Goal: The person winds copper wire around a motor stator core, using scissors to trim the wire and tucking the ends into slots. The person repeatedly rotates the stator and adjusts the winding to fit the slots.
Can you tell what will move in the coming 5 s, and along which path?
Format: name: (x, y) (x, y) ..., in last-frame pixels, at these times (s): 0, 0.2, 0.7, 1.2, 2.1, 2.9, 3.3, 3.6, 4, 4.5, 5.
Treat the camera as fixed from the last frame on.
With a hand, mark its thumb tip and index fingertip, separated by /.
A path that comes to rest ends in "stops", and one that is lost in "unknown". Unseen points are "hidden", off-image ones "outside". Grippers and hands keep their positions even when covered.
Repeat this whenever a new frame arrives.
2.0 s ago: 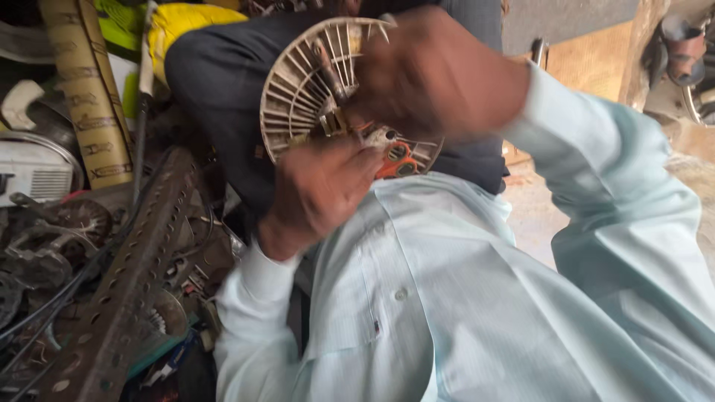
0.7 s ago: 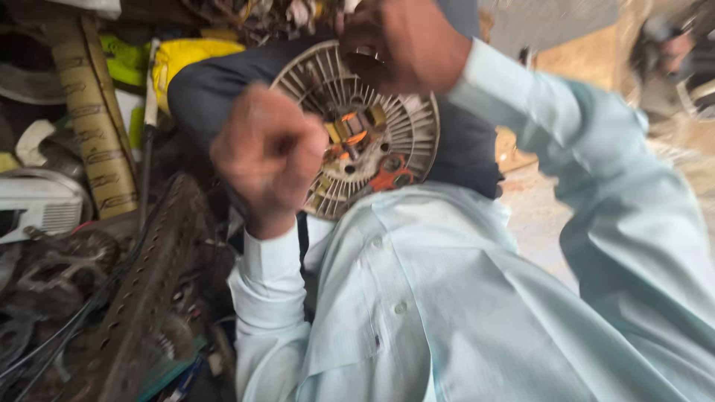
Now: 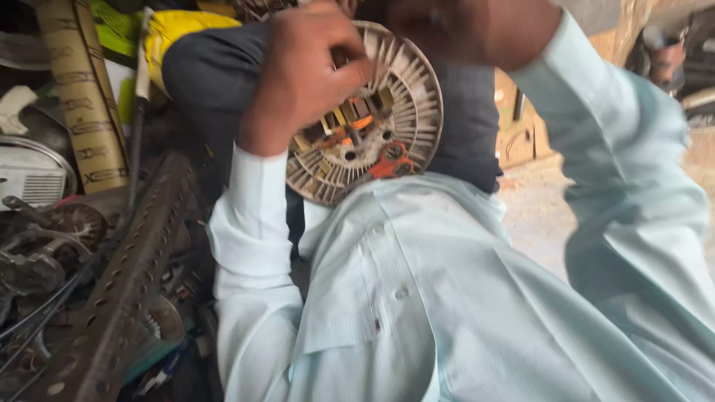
motor stator with copper coils: (345, 117) (345, 117) (345, 117) (345, 117) (343, 111) (356, 113) (346, 117) (358, 105) (358, 105) (368, 115) (366, 98)
thin copper wire: hidden (313, 78) hidden hidden hidden hidden hidden (409, 46) hidden hidden hidden
left hand: (367, 70)/(347, 63) (355, 87)/(341, 81) (353, 73)/(342, 63) (360, 73)/(340, 65) (368, 135)/(356, 133) (355, 85)/(334, 82) (362, 150)/(359, 146) (364, 66)/(348, 53) (368, 116)/(348, 117) (366, 143)/(362, 138) (354, 113)/(344, 111)

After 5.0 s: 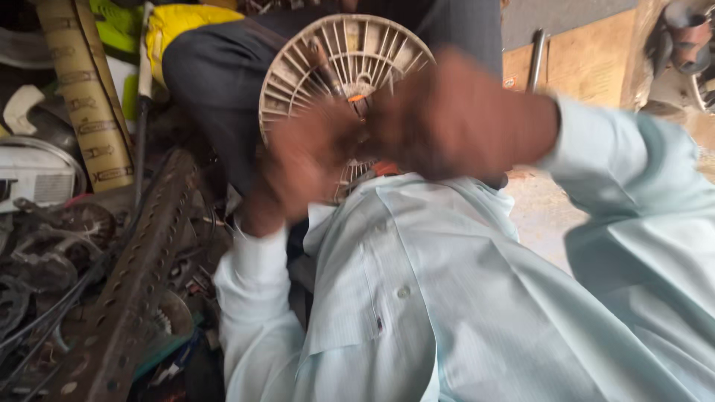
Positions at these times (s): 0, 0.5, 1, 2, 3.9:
motor stator with copper coils: (353, 112) (342, 126) stops
thin copper wire: hidden (362, 109) hidden hidden (360, 61)
left hand: (346, 120)/(335, 119) (354, 102)/(344, 91) (355, 91)/(343, 78) (338, 116)/(322, 119) (346, 74)/(328, 68)
right hand: (395, 148)/(385, 143) (426, 154)/(424, 150) (397, 121)/(381, 110) (342, 34)/(332, 24) unknown

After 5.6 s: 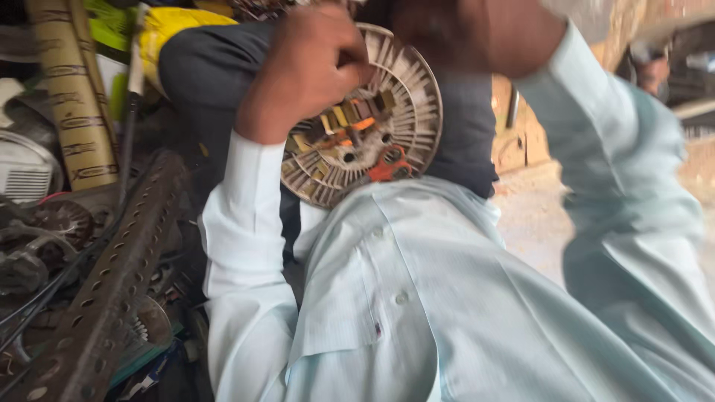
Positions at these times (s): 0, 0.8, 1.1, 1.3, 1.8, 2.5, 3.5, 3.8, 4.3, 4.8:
motor stator with copper coils: (344, 116) (344, 116) (344, 116) (344, 116) (344, 116) (344, 116) (344, 116) (357, 117) (364, 103) (350, 104)
thin copper wire: hidden (332, 81) (358, 41) (377, 46) (421, 56) hidden (375, 56) (373, 51) (370, 43) (366, 36)
left hand: (371, 66)/(353, 58) (367, 98)/(363, 87) (371, 78)/(349, 78) (363, 72)/(355, 58) (373, 71)/(354, 58) (366, 78)/(355, 66) (368, 73)/(347, 62) (380, 142)/(376, 133) (361, 112)/(354, 101) (347, 130)/(318, 79)
right hand: (394, 52)/(391, 43) (410, 145)/(409, 139) (380, 42)/(369, 28) (411, 141)/(397, 136) (404, 72)/(391, 64) (419, 138)/(406, 130) (398, 54)/(387, 46) (391, 116)/(381, 113) (411, 147)/(399, 143) outside

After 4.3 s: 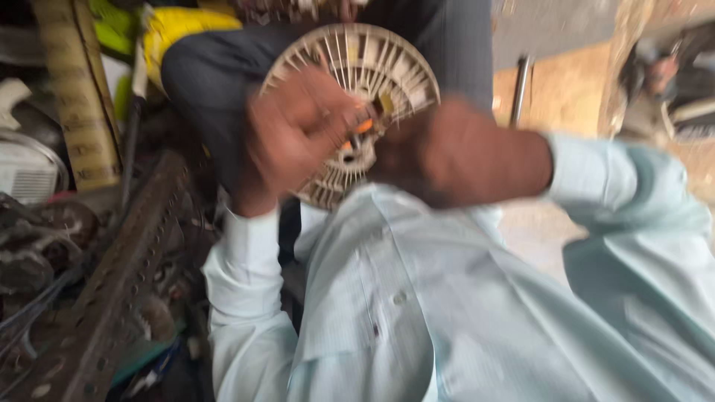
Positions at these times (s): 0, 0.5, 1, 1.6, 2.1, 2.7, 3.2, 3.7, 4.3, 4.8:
motor stator with copper coils: (360, 118) (346, 118) (350, 139) (360, 138) (391, 122) (358, 112) (357, 111) (356, 105) (369, 108) (371, 109)
thin copper wire: (365, 61) (362, 54) hidden hidden hidden hidden hidden hidden (380, 59) (328, 93)
left hand: (356, 126)/(349, 116) (342, 144)/(315, 95) (327, 152)/(303, 109) (344, 118)/(341, 101) (371, 166)/(340, 115) (332, 151)/(316, 124) (335, 140)/(316, 104) (357, 121)/(322, 72) (368, 121)/(362, 111) (366, 107)/(359, 98)
right hand: (405, 161)/(394, 157) (366, 16)/(366, 15) (387, 89)/(355, 93) (376, 86)/(346, 101) (426, 65)/(375, 68) (383, 135)/(374, 99) (387, 126)/(375, 85) (385, 119)/(376, 84) (389, 83)/(383, 75) (411, 178)/(395, 172)

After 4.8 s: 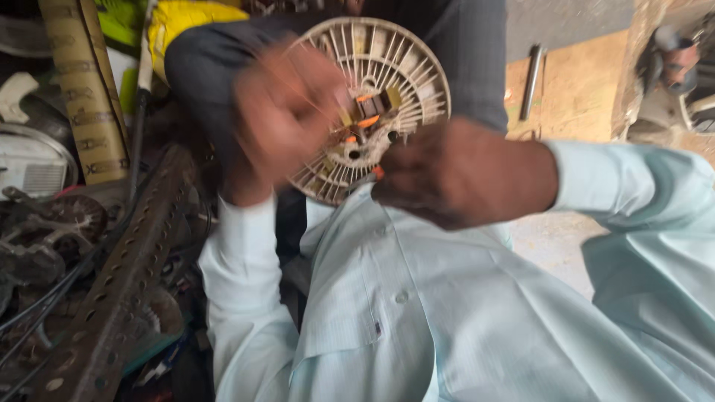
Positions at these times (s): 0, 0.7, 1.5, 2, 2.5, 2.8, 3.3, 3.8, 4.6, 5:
motor stator with copper coils: (360, 112) (356, 115) (350, 120) stops
thin copper wire: (312, 98) (380, 34) (356, 90) (345, 118) (368, 41) (386, 82) hidden hidden hidden hidden
left hand: (353, 110)/(346, 101) (375, 70)/(375, 52) (359, 144)/(355, 142) (353, 104)/(342, 96) (367, 38)/(344, 32) (369, 142)/(384, 141) (369, 65)/(348, 55) (324, 99)/(309, 95) (355, 80)/(344, 67) (342, 93)/(324, 89)
right hand: (404, 183)/(387, 178) (413, 44)/(403, 33) (362, 95)/(354, 82) (422, 193)/(409, 191) (406, 40)/(400, 26) (400, 99)/(394, 87) unknown

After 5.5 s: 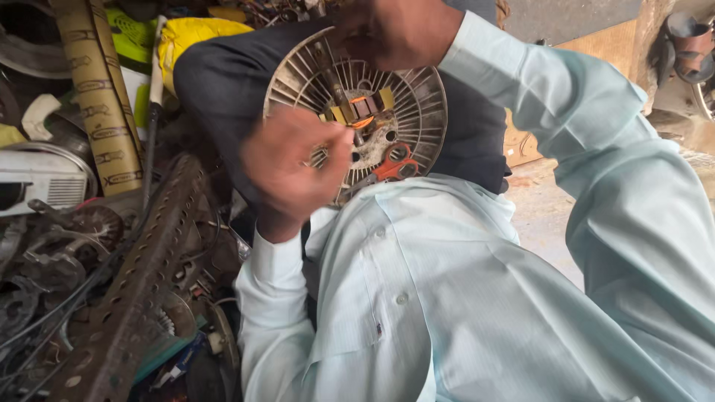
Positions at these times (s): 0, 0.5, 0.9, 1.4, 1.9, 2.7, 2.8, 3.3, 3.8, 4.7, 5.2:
motor stator with copper coils: (354, 111) (345, 140) (320, 141) (320, 141) (320, 141) (320, 141) (344, 122) (331, 134) stops
thin copper wire: hidden hidden hidden hidden hidden hidden hidden (355, 76) (326, 72) (278, 66) hidden
left hand: (348, 125)/(336, 129) (374, 164)/(359, 161) (340, 95)/(329, 85) (346, 83)/(329, 75) (337, 105)/(321, 99) (345, 97)/(335, 87) (346, 135)/(339, 131) (372, 156)/(357, 142) (351, 81)/(335, 75) (337, 115)/(325, 112) (353, 100)/(342, 89)
right hand: (350, 68)/(333, 58) (370, 116)/(357, 111) (396, 140)/(393, 131) (384, 113)/(368, 109) (369, 65)/(365, 57) (398, 162)/(385, 161) (390, 165)/(380, 160) (373, 65)/(373, 62) unknown

